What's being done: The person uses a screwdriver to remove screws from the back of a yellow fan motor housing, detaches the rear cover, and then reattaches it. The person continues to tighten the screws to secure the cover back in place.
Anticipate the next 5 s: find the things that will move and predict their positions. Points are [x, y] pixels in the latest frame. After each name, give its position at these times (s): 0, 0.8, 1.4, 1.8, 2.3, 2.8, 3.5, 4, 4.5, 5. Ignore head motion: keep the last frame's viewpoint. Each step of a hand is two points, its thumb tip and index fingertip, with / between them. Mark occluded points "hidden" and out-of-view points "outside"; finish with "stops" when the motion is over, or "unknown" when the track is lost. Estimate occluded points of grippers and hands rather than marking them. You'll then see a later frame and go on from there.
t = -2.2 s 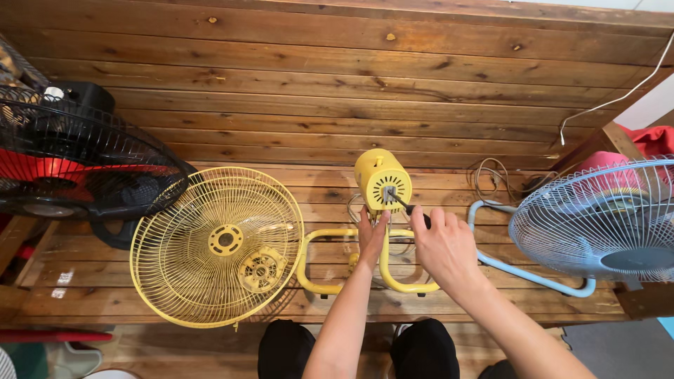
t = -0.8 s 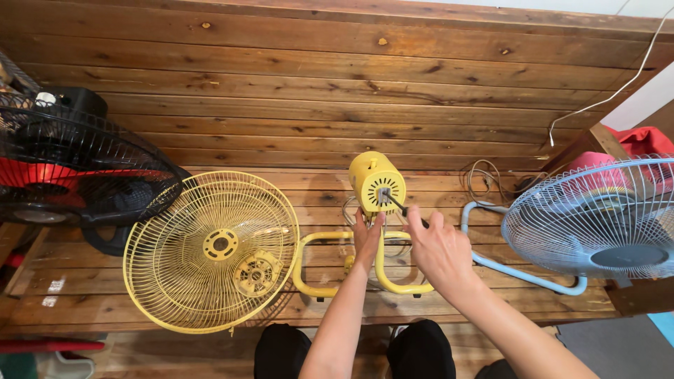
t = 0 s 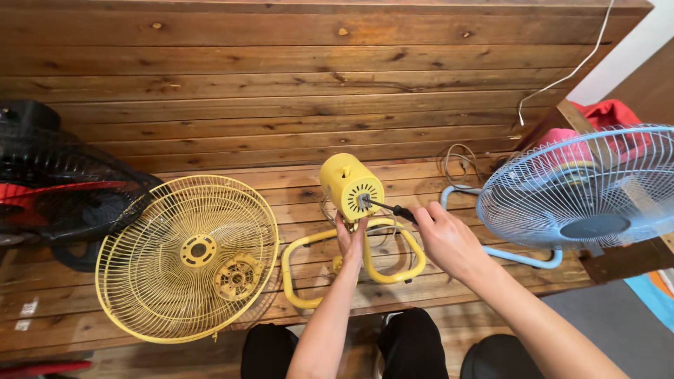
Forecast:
black-handled screwdriver: [398, 211] [405, 218] [404, 219] [397, 225] [399, 220] [401, 222] [398, 225] [405, 246] [392, 270] [403, 290]
yellow fan motor on stand: [352, 199] [346, 207] [345, 206] [345, 206] [345, 205] [346, 206] [345, 205] [349, 214] [344, 223] [349, 237]
left hand: [367, 217]/[342, 208] [369, 224]/[332, 218] [366, 222]/[335, 214] [367, 222]/[336, 216] [367, 221]/[334, 216] [368, 220]/[335, 214] [367, 221]/[335, 214] [369, 235]/[341, 220] [359, 251]/[339, 231] [367, 264]/[343, 245]
right hand: [422, 229]/[413, 211] [424, 234]/[420, 217] [421, 238]/[420, 219] [423, 248]/[411, 227] [424, 240]/[418, 218] [406, 240]/[420, 220] [405, 238]/[421, 235] [413, 258]/[422, 257] [402, 284]/[407, 277] [412, 305]/[416, 300]

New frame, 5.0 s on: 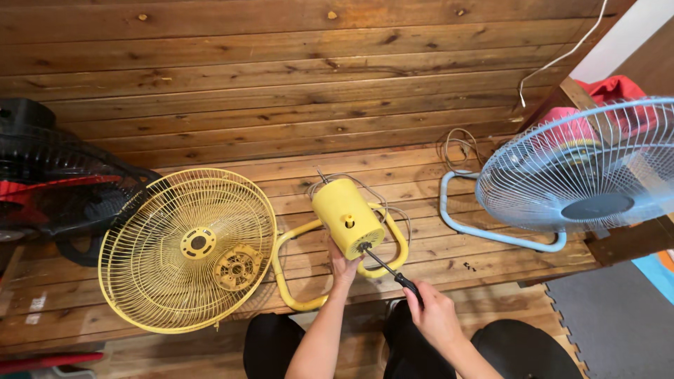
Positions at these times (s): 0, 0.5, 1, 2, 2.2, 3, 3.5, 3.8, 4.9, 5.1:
black-handled screwdriver: [397, 276] [403, 285] [408, 290] [388, 279] [381, 285] [375, 292] [372, 294] [374, 290] [363, 292] [362, 293]
left hand: [364, 252]/[341, 233] [374, 266]/[337, 249] [365, 263]/[375, 257] [357, 250]/[357, 246] [353, 252]/[355, 249] [350, 253]/[357, 255] [353, 260]/[357, 259] [355, 260]/[354, 261] [346, 268]/[344, 264] [347, 268]/[344, 263]
right hand: [406, 290]/[410, 285] [412, 297]/[418, 289] [416, 303]/[421, 295] [396, 295]/[404, 286] [386, 302]/[394, 291] [378, 312]/[384, 297] [372, 310]/[380, 285] [374, 303]/[380, 284] [358, 306]/[368, 300] [364, 301]/[360, 302]

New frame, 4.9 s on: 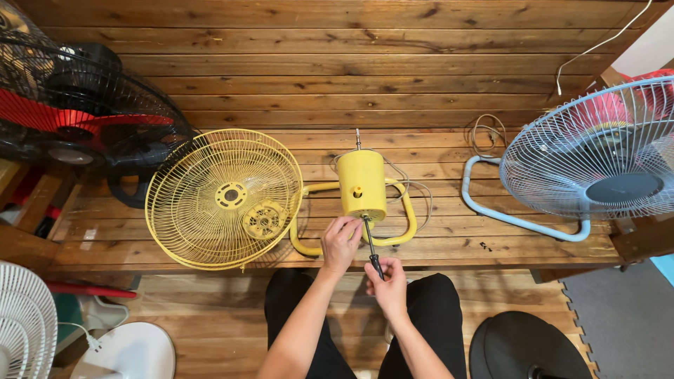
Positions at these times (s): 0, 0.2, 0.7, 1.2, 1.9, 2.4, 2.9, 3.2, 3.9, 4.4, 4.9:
black-handled screwdriver: [373, 255] [372, 254] [372, 254] [375, 253] [374, 253] [378, 246] [392, 237] [390, 235] [384, 237] [387, 238] [413, 232]
left hand: [360, 225]/[358, 222] [361, 225]/[358, 220] [361, 223]/[358, 219] [361, 223]/[359, 219] [367, 213]/[341, 183] [381, 200]/[368, 163] [386, 193]/[368, 160] [387, 193]/[369, 159] [374, 207]/[359, 187] [371, 208]/[367, 202] [372, 211]/[369, 204]
right hand: [367, 267]/[377, 263] [373, 262]/[370, 263] [367, 265]/[376, 263] [385, 257]/[375, 266] [378, 260]/[373, 262] [374, 260]/[384, 252] [394, 248]/[400, 243] [394, 242]/[397, 237] [385, 249]/[389, 237] [389, 252]/[394, 240] [394, 230]/[400, 227]

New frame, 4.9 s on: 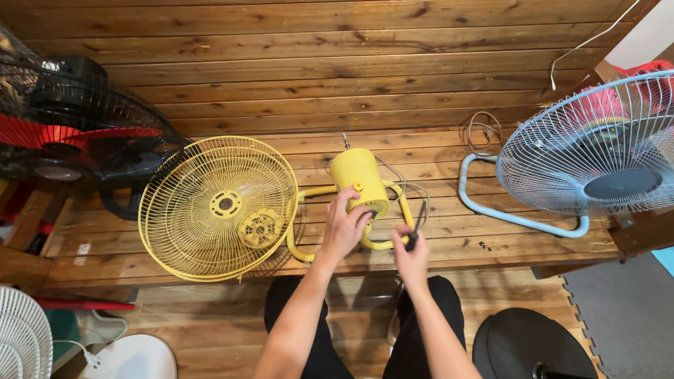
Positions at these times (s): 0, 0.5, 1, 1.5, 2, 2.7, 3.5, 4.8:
black-handled screwdriver: [413, 236] [385, 218] [375, 202] [375, 164] [388, 156] [393, 138] [391, 138] [364, 134]
yellow fan motor on stand: [358, 193] [355, 189] [349, 195] [351, 177] [352, 168] [347, 160] stops
small gray screw fitting: [373, 214] [365, 205] [348, 192] [352, 154] [356, 144] [360, 133] [358, 139] [347, 140]
left hand: [370, 217]/[367, 210] [364, 215]/[362, 210] [358, 222]/[347, 207] [341, 181]/[350, 175] [358, 184]/[347, 181] [360, 177]/[338, 169] stops
right hand: [394, 235]/[400, 232] [369, 219]/[373, 214] [359, 209]/[365, 204] [362, 177]/[367, 172] [370, 170]/[372, 166] [370, 151]/[371, 148] [368, 153]/[369, 151] [354, 148]/[357, 142]

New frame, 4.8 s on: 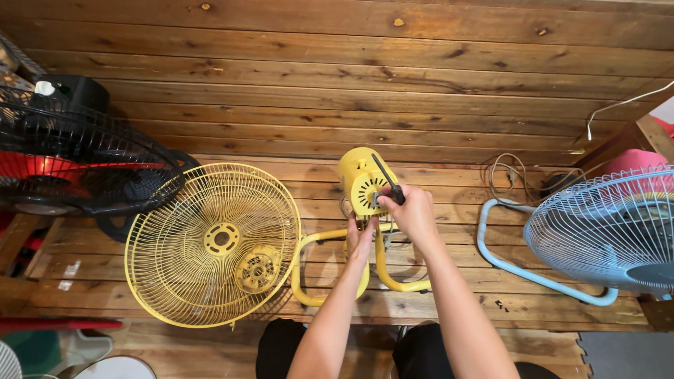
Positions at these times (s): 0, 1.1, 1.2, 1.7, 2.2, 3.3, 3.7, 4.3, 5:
black-handled screwdriver: [392, 185] [366, 201] [365, 200] [360, 190] [376, 184] [400, 223] [400, 223] [393, 218] [396, 218]
right hand: [380, 200]/[383, 193] [378, 205]/[379, 194] [376, 201]/[380, 195] [373, 191]/[382, 194] [376, 187]/[384, 198] [409, 244]/[410, 227] [409, 242]/[408, 226] [408, 245]/[403, 220] [407, 246]/[411, 239]

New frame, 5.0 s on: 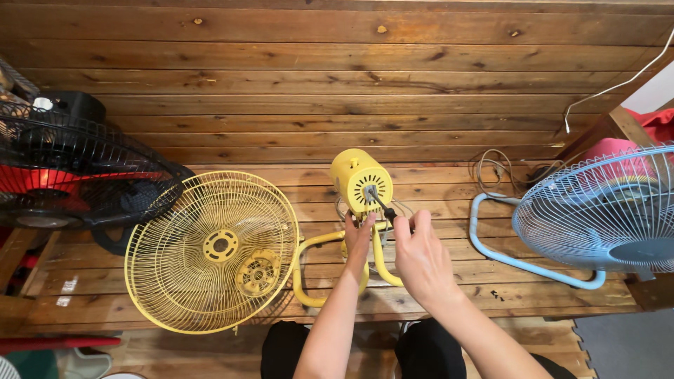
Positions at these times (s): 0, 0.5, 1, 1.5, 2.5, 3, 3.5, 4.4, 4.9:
right hand: [401, 238]/[404, 231] [408, 238]/[405, 222] [390, 228]/[409, 221] [398, 231]/[414, 226] [395, 231]/[410, 221] [399, 230]/[418, 232] [409, 238]/[417, 229] [400, 232]/[409, 230] [412, 242]/[408, 227]

